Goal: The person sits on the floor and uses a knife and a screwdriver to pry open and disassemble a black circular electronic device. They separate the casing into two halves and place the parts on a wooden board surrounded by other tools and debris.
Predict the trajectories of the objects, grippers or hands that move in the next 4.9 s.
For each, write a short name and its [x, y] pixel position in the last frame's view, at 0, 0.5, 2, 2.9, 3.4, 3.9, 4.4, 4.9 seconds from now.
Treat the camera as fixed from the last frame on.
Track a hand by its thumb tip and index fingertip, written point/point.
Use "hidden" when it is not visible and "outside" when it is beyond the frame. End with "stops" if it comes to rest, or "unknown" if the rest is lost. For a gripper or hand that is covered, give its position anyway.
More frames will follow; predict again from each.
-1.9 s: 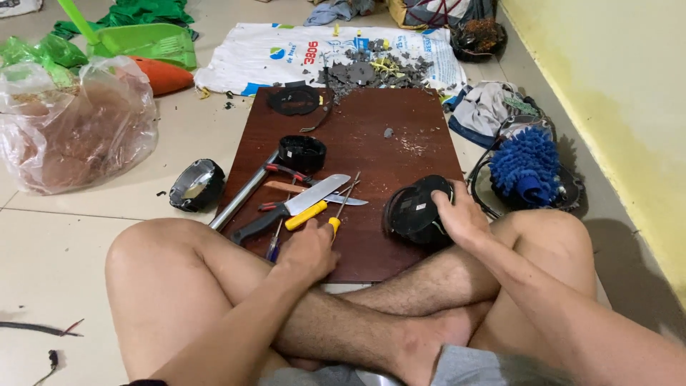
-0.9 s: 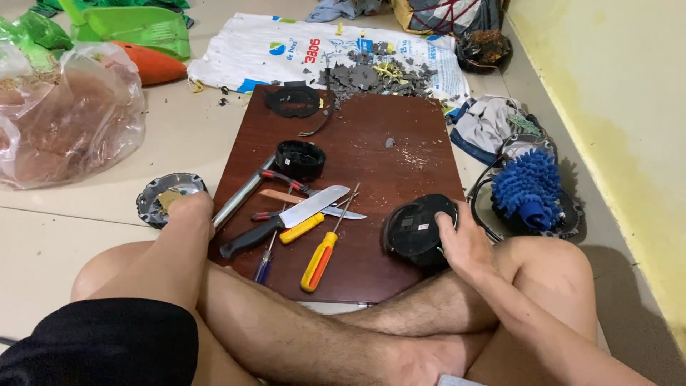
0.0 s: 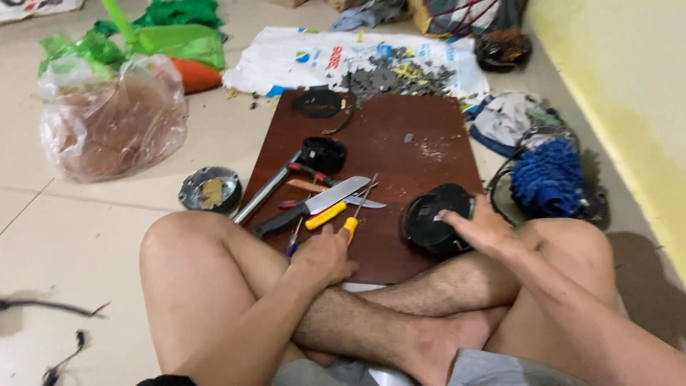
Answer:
large black-handled knife: [311, 205] [311, 205] [402, 256] [412, 261] [414, 259] [419, 253] [421, 251] hidden
left hand: [353, 264]/[341, 239] [341, 223]/[334, 221] [422, 252]/[420, 263] [416, 263]/[411, 263] [418, 260]/[413, 261] [423, 259]/[419, 258] [425, 251]/[420, 251] [449, 263]/[449, 271]
right hand: [442, 210]/[473, 193] [450, 198]/[468, 184] [454, 179]/[476, 199] [456, 178]/[473, 199] [453, 177]/[469, 198] [453, 180]/[471, 202] [460, 184]/[470, 206] [463, 188]/[470, 200]

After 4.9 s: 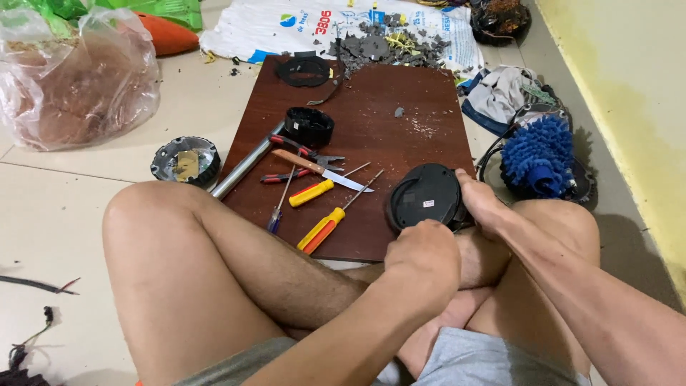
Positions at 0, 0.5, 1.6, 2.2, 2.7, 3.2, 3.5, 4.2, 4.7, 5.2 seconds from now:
black circular device body: [428, 199] [428, 199] [391, 202] [397, 190] [427, 191] [439, 198] [435, 200] [401, 205] stops
flat black round cover: [424, 196] [423, 196] [377, 197] [380, 183] [412, 180] [417, 195] [403, 196] [368, 233] [362, 231] [342, 235]
large black-handled knife: hidden hidden hidden [358, 198] [300, 183] [324, 179] stops
left hand: [434, 243]/[434, 251] [414, 252]/[417, 242] [355, 228]/[357, 227] [335, 218]/[333, 219] [313, 182]/[290, 164] [436, 180]/[409, 190] [407, 186]/[397, 185] [376, 205]/[354, 210] [364, 216]/[337, 211] [352, 219]/[329, 220]
right hand: [453, 166]/[460, 179] [453, 167]/[464, 179] [390, 188]/[417, 193] [394, 188]/[427, 187] [422, 158]/[440, 185] [430, 178]/[456, 177] [427, 184]/[450, 179] [399, 197]/[416, 185] [409, 186]/[423, 185] [410, 181]/[425, 180]

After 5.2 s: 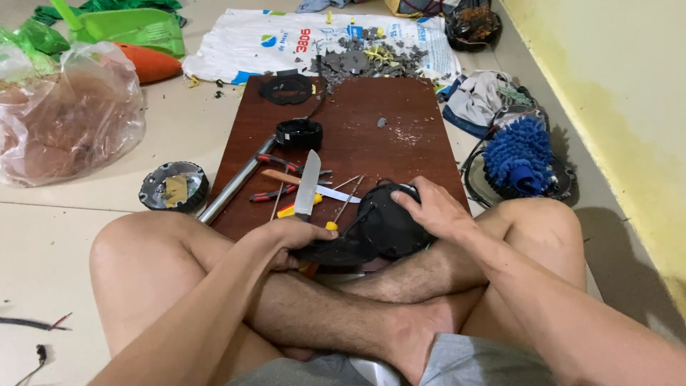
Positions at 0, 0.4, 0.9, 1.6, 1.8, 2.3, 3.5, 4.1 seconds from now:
black circular device body: [392, 219] [420, 203] [423, 211] [424, 198] [421, 200] [414, 204] [468, 184] [468, 184]
flat black round cover: [334, 251] [359, 202] [380, 224] [360, 217] [354, 220] [338, 231] [373, 223] [367, 244]
left hand: [342, 235]/[320, 237] [330, 206]/[339, 194] [375, 222]/[363, 231] [350, 207]/[356, 210] [345, 206]/[347, 210] [328, 228]/[325, 219] [375, 256]/[374, 218] [360, 242]/[350, 216]
right hand: [396, 193]/[411, 190] [426, 175]/[442, 177] [410, 201]/[401, 177] [386, 237]/[387, 200] [387, 237]/[386, 200] [387, 238]/[379, 202] [365, 213]/[376, 223] [380, 233]/[375, 233]

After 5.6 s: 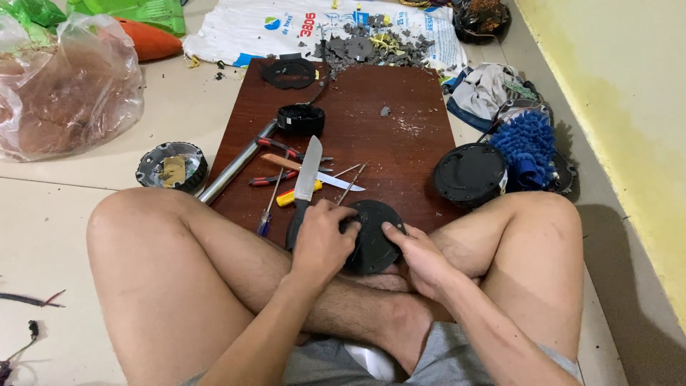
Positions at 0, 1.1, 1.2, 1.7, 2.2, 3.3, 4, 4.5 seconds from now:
flat black round cover: [371, 236] [390, 216] [389, 216] [387, 221] [382, 222] stops
large black-handled knife: [304, 193] [288, 178] [271, 176] [239, 188] stops
small wooden-handled knife: [316, 175] [316, 175] [316, 175] [307, 174] [352, 203] [341, 268] [342, 274] [345, 272]
large yellow and red screwdriver: [345, 193] [312, 191] [294, 186] [260, 200] stops
left hand: [351, 223]/[353, 215] [308, 206]/[303, 192] [292, 199]/[285, 186] [295, 180]/[296, 171] [360, 203]/[355, 216] [357, 233]/[356, 236] [353, 235]/[352, 240] [352, 242]/[350, 247]
right hand: [377, 223]/[371, 230] [404, 204]/[418, 199] [405, 204]/[421, 198] [400, 209]/[412, 199] [394, 213]/[409, 210] [392, 214]/[402, 207] stops

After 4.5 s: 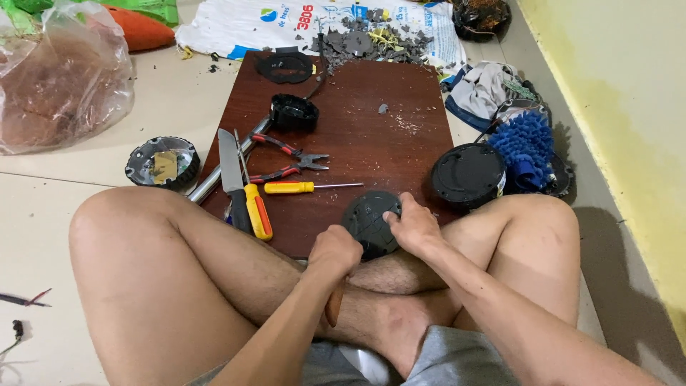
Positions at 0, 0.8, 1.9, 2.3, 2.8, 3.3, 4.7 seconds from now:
flat black round cover: [374, 222] [372, 219] [377, 216] [376, 217] [380, 185] [381, 198] [382, 216]
left hand: [347, 241]/[345, 246] [350, 230]/[353, 234] [353, 236]/[351, 237] [356, 237]/[354, 241] [343, 223]/[342, 226] [345, 222]/[346, 227] [358, 237]/[354, 238]
right hand: [387, 214]/[397, 205] [383, 216]/[390, 204] [394, 213]/[405, 201] [393, 212]/[404, 201] [395, 193]/[382, 181] [394, 217]/[379, 212] [395, 202]/[412, 187]

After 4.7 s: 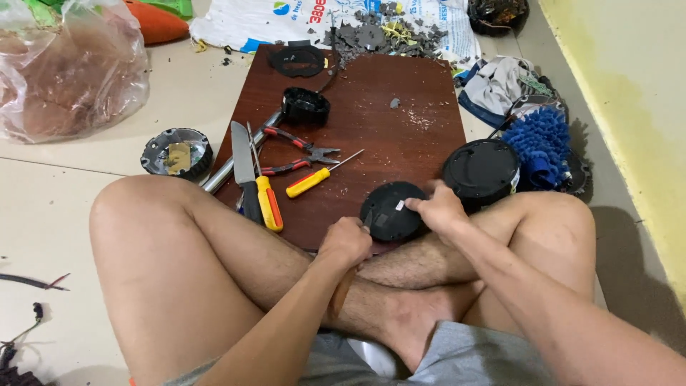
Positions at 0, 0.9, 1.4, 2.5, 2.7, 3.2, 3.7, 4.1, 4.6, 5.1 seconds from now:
flat black round cover: [393, 211] [387, 221] [388, 222] [383, 184] [376, 188] [383, 187] [384, 192] [382, 195] [384, 196] [392, 184]
small wooden-handled knife: [350, 266] [373, 239] [374, 240] [344, 245] [340, 240] [341, 240] [344, 241] [345, 242] [347, 243] [337, 236]
left hand: [370, 231]/[366, 232] [376, 235]/[373, 238] [377, 237]/[375, 240] [364, 202]/[358, 212] [341, 191]/[352, 204] [360, 205]/[350, 201] [369, 206]/[354, 207] [371, 204]/[346, 204] [356, 200]/[352, 209] [332, 194]/[340, 202]
right hand: [408, 198]/[425, 183] [411, 203]/[410, 204] [412, 203]/[412, 205] [408, 196]/[409, 191] [402, 198]/[401, 190] [412, 185]/[409, 182] [402, 191]/[403, 198] [398, 193]/[400, 202] [402, 195]/[403, 198] [412, 193]/[411, 180]

